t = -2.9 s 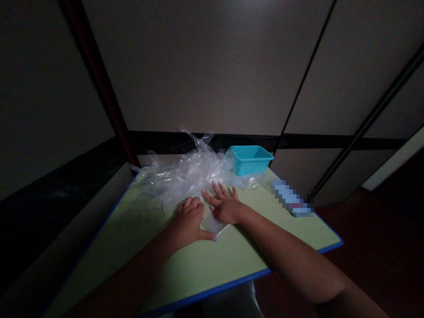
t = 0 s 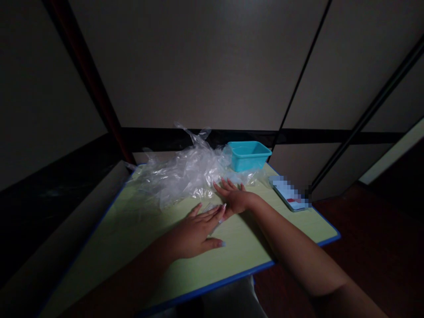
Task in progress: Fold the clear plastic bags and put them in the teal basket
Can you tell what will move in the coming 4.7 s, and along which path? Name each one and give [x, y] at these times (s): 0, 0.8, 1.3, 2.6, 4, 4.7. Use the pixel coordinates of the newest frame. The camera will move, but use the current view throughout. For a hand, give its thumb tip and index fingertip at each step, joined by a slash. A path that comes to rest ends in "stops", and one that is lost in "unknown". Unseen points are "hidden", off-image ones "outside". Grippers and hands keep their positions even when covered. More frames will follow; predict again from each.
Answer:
left hand: [223, 246]/[226, 210] [222, 244]/[223, 211] [221, 244]/[220, 208] [216, 232]/[212, 202] unknown

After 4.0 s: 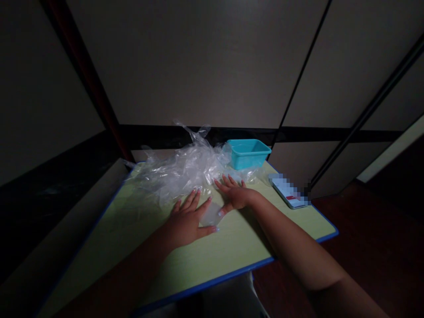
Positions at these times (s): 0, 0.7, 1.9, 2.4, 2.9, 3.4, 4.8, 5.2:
right hand: [220, 217]/[215, 180] [218, 219]/[212, 183] [220, 226]/[210, 185] [220, 220]/[211, 182] [206, 227]/[200, 185] [205, 211]/[205, 179] [217, 192]/[212, 181] [221, 190]/[217, 190]

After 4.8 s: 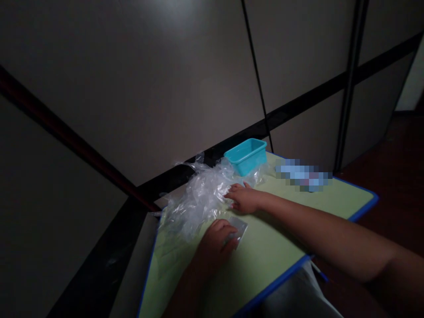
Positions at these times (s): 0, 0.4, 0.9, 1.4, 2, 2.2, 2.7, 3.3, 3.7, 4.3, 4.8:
small folded clear plastic bag: [236, 229] [237, 229] [237, 228] [238, 231] [233, 226] [230, 219] [235, 217] [235, 216] [235, 216] [236, 218] [236, 221]
left hand: [237, 239]/[240, 234] [238, 242]/[238, 234] [243, 246]/[242, 224] [240, 240]/[240, 232] [235, 241]/[235, 222] [235, 239]/[234, 222] [242, 243]/[241, 222] [243, 245]/[241, 222] [243, 245]/[241, 223] [243, 246]/[242, 223] [227, 226]/[228, 209]
right hand: [231, 208]/[224, 198] [233, 204]/[230, 205] [237, 213]/[243, 218] [247, 225]/[251, 226] [256, 233]/[243, 228] [253, 222]/[240, 214] [237, 210]/[238, 200] [237, 200]/[240, 197] [234, 206]/[239, 205] [234, 211]/[237, 208] [234, 213]/[235, 209]

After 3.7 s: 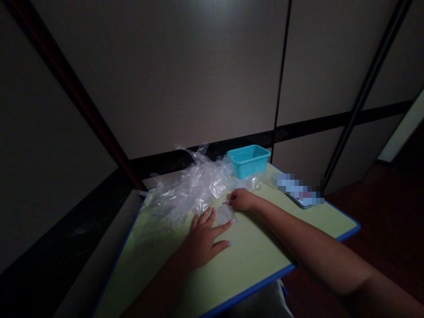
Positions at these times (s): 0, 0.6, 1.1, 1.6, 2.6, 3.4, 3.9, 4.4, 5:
small folded clear plastic bag: [225, 215] [226, 216] [227, 219] [220, 219] [210, 201] [208, 213] [205, 210] [207, 210] [208, 207]
left hand: [228, 244]/[231, 222] [228, 245]/[231, 222] [218, 222]/[222, 206] [216, 217]/[214, 224] [204, 203]/[207, 202] [204, 208]/[206, 208] [201, 205]/[203, 203] [202, 205]/[204, 203] [202, 205]/[206, 199]
right hand: [226, 205]/[231, 205] [226, 210]/[228, 207] [226, 211]/[227, 207] [218, 210]/[220, 208] [216, 203]/[222, 200] [215, 209]/[217, 206] [213, 207]/[216, 207] [213, 206]/[217, 210] [215, 205]/[212, 208]

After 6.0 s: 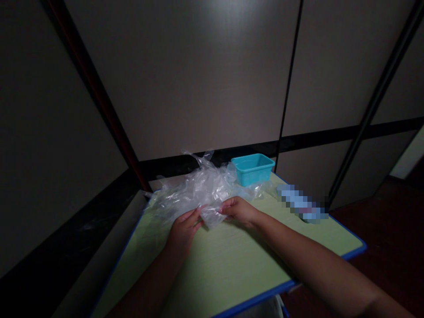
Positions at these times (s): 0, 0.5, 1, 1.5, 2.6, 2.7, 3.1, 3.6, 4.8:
small folded clear plastic bag: [211, 216] [233, 183] [269, 158] [270, 156] [251, 211] [247, 214] [242, 224] [240, 225] [235, 212]
teal plastic basket: [253, 169] [253, 169] [253, 169] hidden [261, 210] [260, 212] [259, 215] [258, 214] [255, 200]
left hand: [203, 209]/[206, 207] [211, 204]/[211, 207] [243, 163]/[244, 164] unknown
right hand: [217, 211]/[223, 215] [239, 179]/[240, 184] [270, 161]/[271, 161] [272, 159]/[273, 159] [255, 206]/[253, 203] [252, 210]/[247, 204] [240, 219]/[239, 215] [237, 216]/[239, 204] [254, 232]/[253, 224]

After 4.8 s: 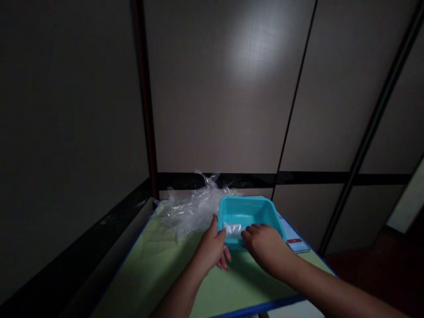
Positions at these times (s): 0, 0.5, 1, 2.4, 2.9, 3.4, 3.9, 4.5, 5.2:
teal plastic basket: [250, 222] [275, 198] [260, 197] stops
loose clear plastic bag: hidden [184, 223] [187, 223] [204, 249] [205, 256] [213, 257] [212, 262] [209, 273] [223, 262]
left hand: [225, 227]/[215, 218] [178, 214]/[174, 222] [180, 228]/[175, 229] [194, 219]/[206, 227] [190, 213]/[195, 215] [202, 227]/[201, 216] [204, 236]/[202, 217] [199, 221]/[203, 220] [206, 228]/[206, 234]
right hand: [247, 249]/[246, 242] [278, 197]/[279, 197] [263, 198]/[263, 197] [213, 225]/[214, 221] [213, 226]/[211, 220] [219, 221]/[218, 214] [217, 227]/[220, 212] [216, 222]/[215, 222] [222, 227]/[224, 231]

